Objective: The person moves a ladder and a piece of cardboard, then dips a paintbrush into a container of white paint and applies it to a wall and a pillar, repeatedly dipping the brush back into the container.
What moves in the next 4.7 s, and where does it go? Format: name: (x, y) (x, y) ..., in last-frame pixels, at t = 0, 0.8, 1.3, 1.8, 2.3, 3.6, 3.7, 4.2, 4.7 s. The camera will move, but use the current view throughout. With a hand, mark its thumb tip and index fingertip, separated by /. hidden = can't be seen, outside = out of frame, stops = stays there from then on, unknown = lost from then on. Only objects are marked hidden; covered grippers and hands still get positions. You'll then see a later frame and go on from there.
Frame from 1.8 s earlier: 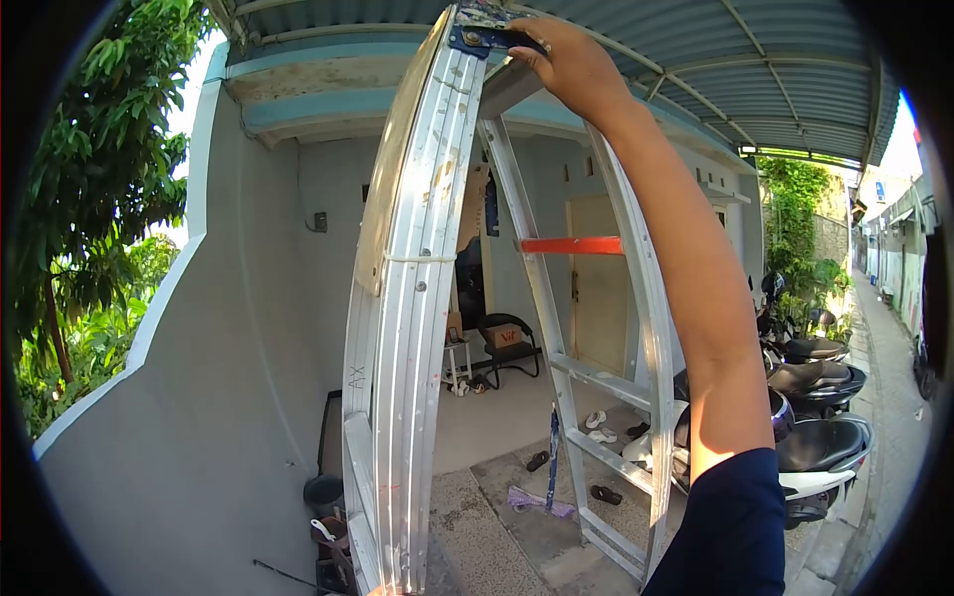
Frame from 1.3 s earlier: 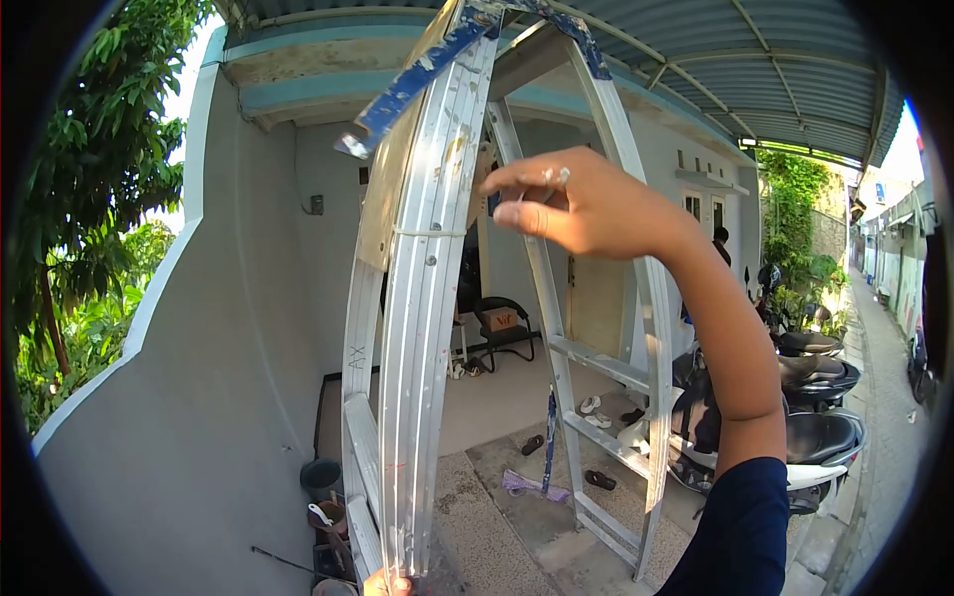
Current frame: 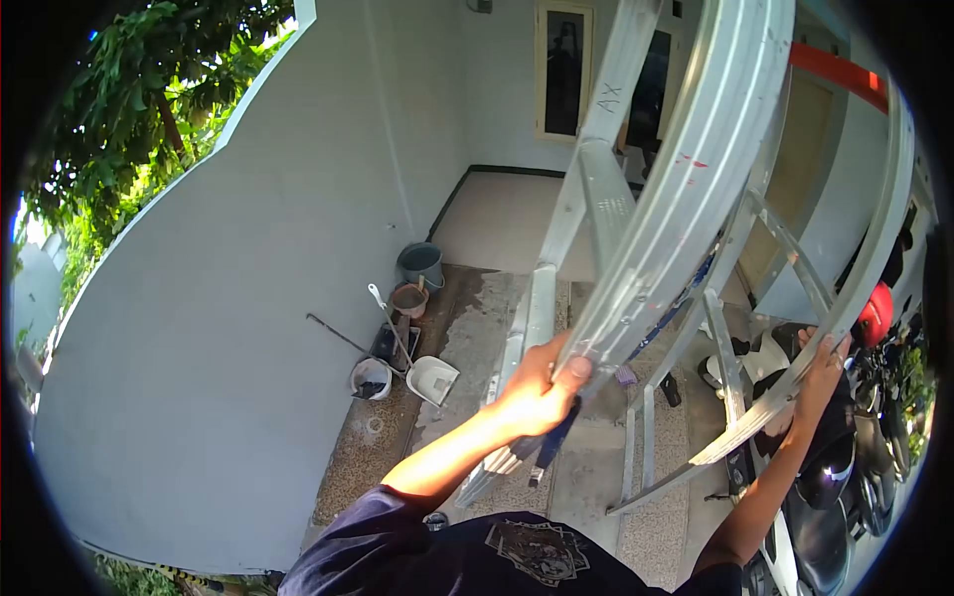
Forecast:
aluminium folding ladder: (656, 253) (785, 290) (796, 302) (777, 290) (816, 359) (808, 337) (812, 338) (812, 345) (771, 239)
left hand: (586, 363)/(594, 338) (792, 368)/(780, 357) (799, 371)/(790, 356) (788, 384)/(791, 367) (723, 241)/(721, 200) (767, 258)/(779, 279) (774, 273)/(781, 293) (771, 266)/(771, 288) (691, 180)/(699, 204)
right hand: (828, 334)/(830, 320) (856, 356)/(850, 336) (858, 363)/(860, 346) (801, 394)/(845, 370) (788, 500)/(814, 486) (798, 459)/(813, 448) (800, 456)/(815, 445) (816, 426)/(829, 413) (788, 299)/(790, 284)

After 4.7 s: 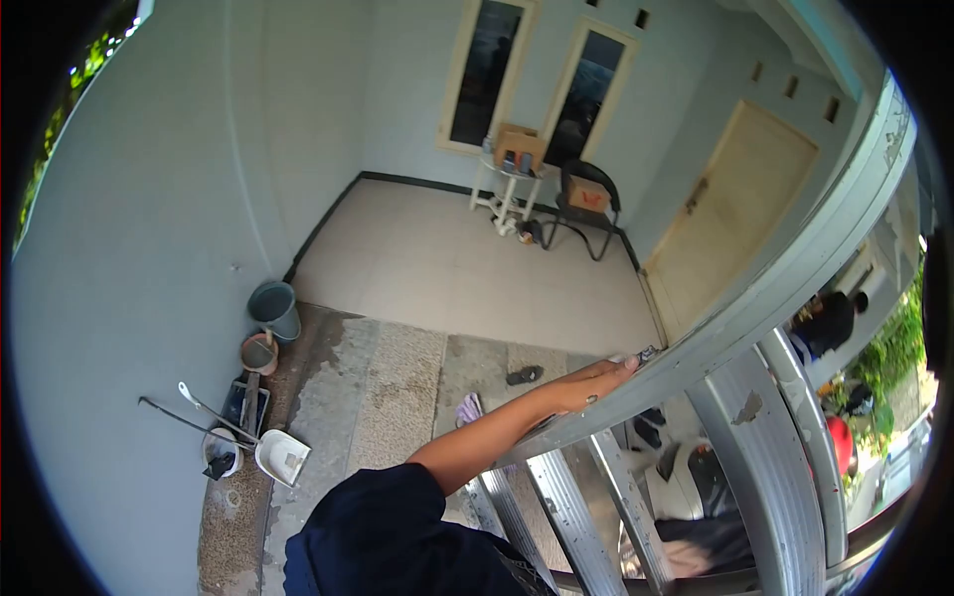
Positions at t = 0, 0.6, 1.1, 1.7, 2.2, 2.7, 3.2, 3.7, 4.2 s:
aluminium folding ladder: (738, 454) (510, 215) (348, 154) (301, 140) (279, 160) (270, 177) (261, 151) (257, 130) (317, 220)
left hand: (636, 368)/(635, 395) (334, 181)/(365, 215) (280, 157)/(291, 172) (287, 134)/(296, 145) (262, 135)/(271, 143) (232, 146)/(240, 151) (227, 199)/(235, 200) (226, 207)/(230, 206) (389, 141)/(349, 129)
right hand: (727, 503)/(737, 470) (565, 275)/(559, 248) (468, 200)/(457, 186) (444, 166)/(432, 157) (406, 143)/(392, 138) (364, 120)/(347, 119) (356, 104)/(331, 109) (365, 87)/(334, 94) (396, 110)/(378, 111)

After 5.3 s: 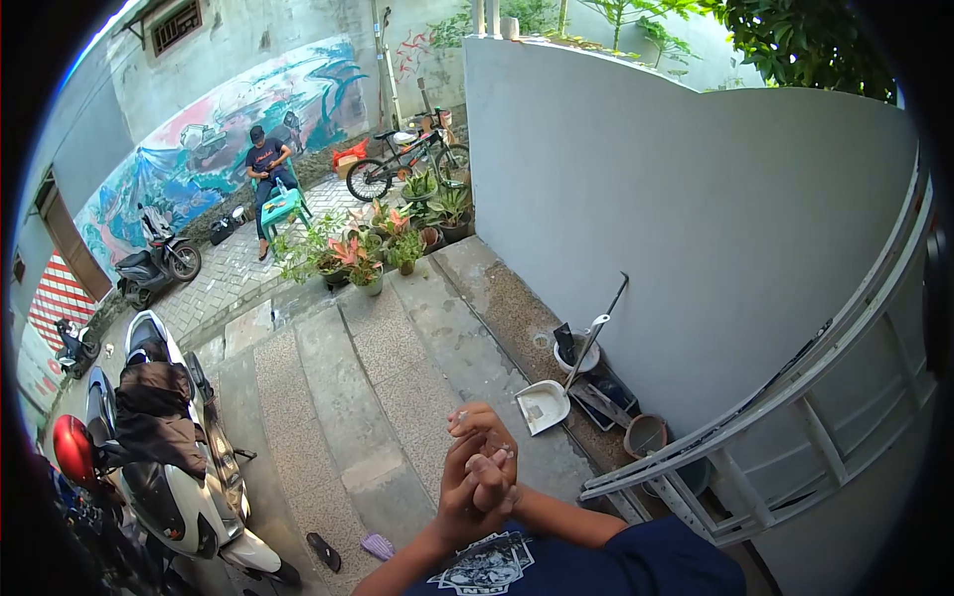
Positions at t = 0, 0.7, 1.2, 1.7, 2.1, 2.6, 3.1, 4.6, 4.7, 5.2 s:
white paint cup: (508, 27) (508, 27) (508, 27) (508, 27) (508, 27) (510, 29) (505, 22) (445, 88) (447, 92) (449, 96)
paintbrush with orange-tipped handle: hidden hidden (525, 41) (525, 41) (525, 41) (525, 41) (526, 32) (496, 51) (479, 64) (445, 73)
left hand: (511, 487)/(500, 451) (441, 247)/(437, 245) (432, 207)/(425, 221) (427, 150)/(431, 154) (466, 60)/(462, 55) (514, 31)/(505, 23) (505, 23)/(503, 17) (442, 93)/(448, 82) (443, 98)/(450, 86) (445, 104)/(453, 88)
right hand: (472, 463)/(461, 430) (428, 248)/(434, 233) (420, 216)/(411, 215) (472, 167)/(473, 162) (506, 100)/(508, 94) (516, 46)/(516, 38) (520, 28)/(523, 27) (485, 41)/(491, 39) (469, 53)/(476, 51) (442, 70)/(444, 66)

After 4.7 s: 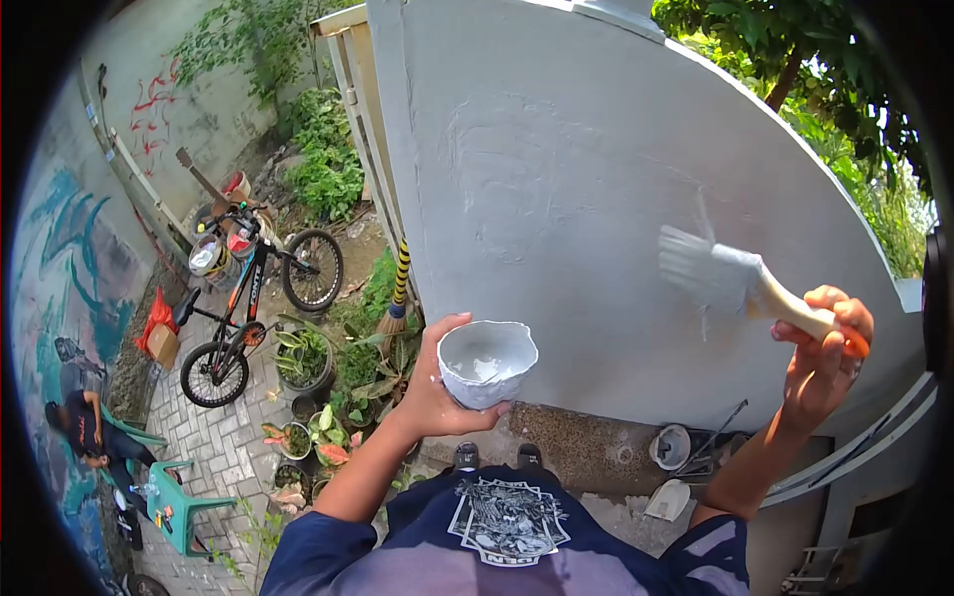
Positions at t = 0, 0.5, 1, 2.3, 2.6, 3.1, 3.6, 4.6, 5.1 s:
white paint cup: (486, 364) (524, 390) (522, 391) (518, 379) (514, 365) (508, 354) (506, 351) (391, 335) (385, 339)
paintbrush with orange-tipped handle: (760, 291) (598, 393) (551, 379) (552, 350) (551, 344) (561, 347) (581, 342) outside (366, 177)
left hand: (500, 410)/(465, 315) (526, 427)/(505, 334) (525, 430)/(503, 337) (521, 420)/(496, 325) (525, 411)/(497, 313) (523, 402)/(498, 305) (520, 398)/(492, 303) (419, 375)/(371, 300) (413, 373)/(362, 306)
right hand: (840, 337)/(840, 296) (629, 427)/(635, 394) (577, 407)/(561, 381) (550, 382)/(563, 344) (559, 390)/(564, 353) (573, 405)/(570, 389) (595, 399)/(607, 350) (349, 15)/outside (381, 191)/(358, 179)

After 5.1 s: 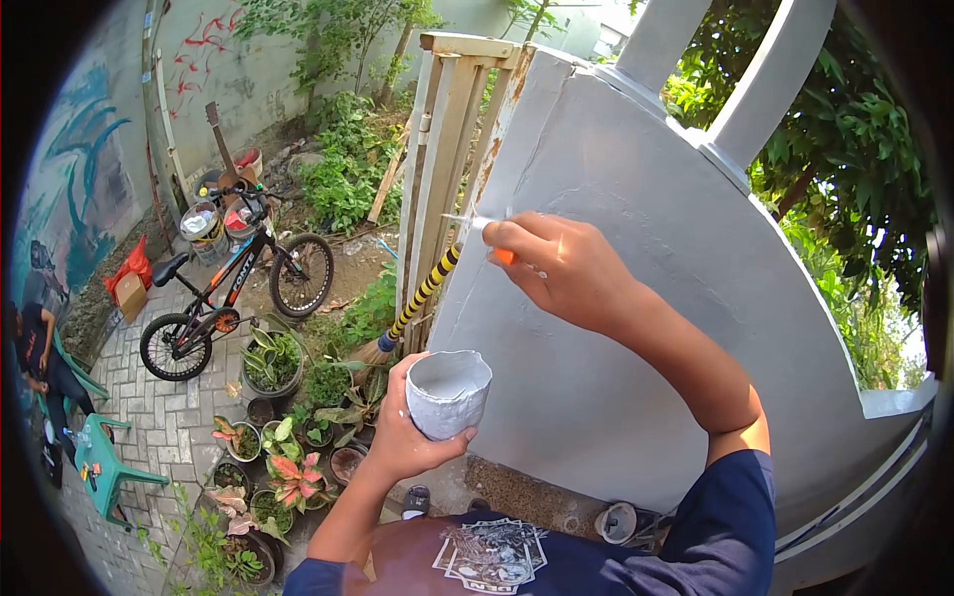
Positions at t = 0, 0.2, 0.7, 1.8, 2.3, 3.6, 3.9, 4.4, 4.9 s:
white paint cup: (447, 393) (447, 393) (444, 393) (424, 401) (403, 416) (357, 431) (369, 418) (376, 418) (351, 423)
paintbrush with orange-tipped handle: (486, 232) (511, 178) (529, 164) (533, 211) (454, 337) (431, 358) (516, 216) (456, 313) (449, 329)
left hand: (471, 431)/(431, 356) (471, 431)/(430, 356) (467, 432)/(424, 352) (445, 443)/(400, 358) (430, 454)/(377, 375) (393, 469)/(327, 393) (403, 458)/(341, 377) (407, 457)/(348, 376) (388, 459)/(322, 381)
right hand: (508, 256)/(498, 238) (525, 196)/(524, 175) (528, 212)/(518, 193) (540, 253)/(530, 238) (467, 350)/(461, 339) (440, 365)/(434, 357) (520, 229)/(519, 211) (455, 341)/(444, 330) (450, 338)/(447, 328)

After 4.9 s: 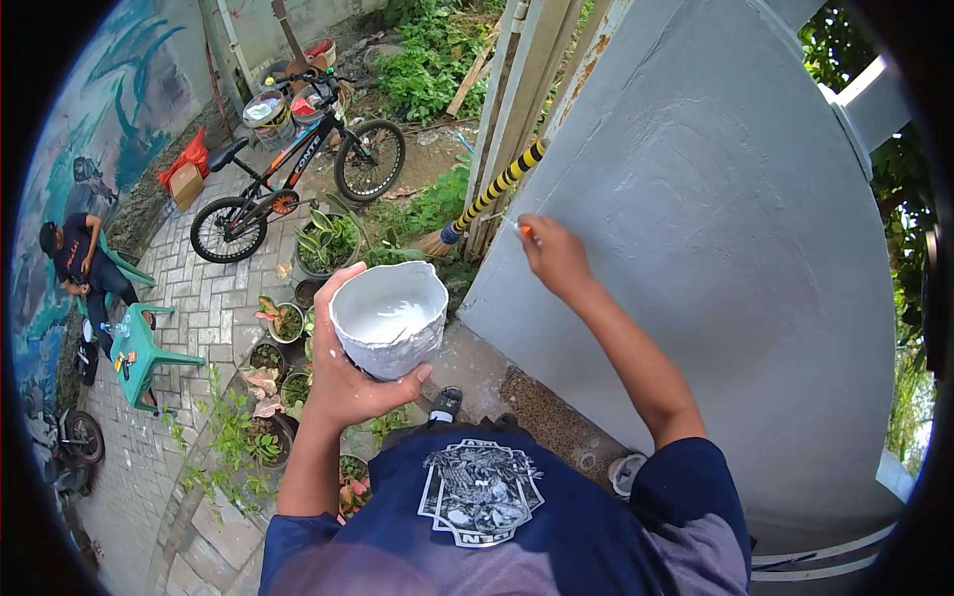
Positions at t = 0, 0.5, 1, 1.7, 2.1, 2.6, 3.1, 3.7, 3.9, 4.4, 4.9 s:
white paint cup: (389, 319) (419, 306) (399, 307) (387, 314) (391, 312) (385, 313) (350, 330) (366, 315) (353, 323) (432, 357) (654, 492)
paintbrush with orange-tipped handle: (523, 228) (554, 211) (505, 235) (494, 260) (633, 155) (534, 234) (502, 266) (532, 216) (490, 247) (512, 353) (751, 508)
left hand: (425, 368)/(362, 265) (449, 363)/(392, 244) (435, 362)/(375, 252) (424, 362)/(357, 259) (425, 360)/(364, 259) (420, 359)/(356, 264) (396, 370)/(324, 280) (402, 360)/(341, 268) (386, 364)/(326, 281) (451, 406)/(411, 303) (625, 522)/(680, 461)
right hand: (522, 239)/(521, 227) (553, 234)/(549, 217) (511, 242)/(509, 231) (494, 267)/(493, 258) (638, 169)/(642, 150) (521, 264)/(509, 252) (506, 270)/(503, 259) (533, 248)/(520, 233) (490, 267)/(482, 254) (513, 348)/(514, 342) (756, 551)/(765, 534)

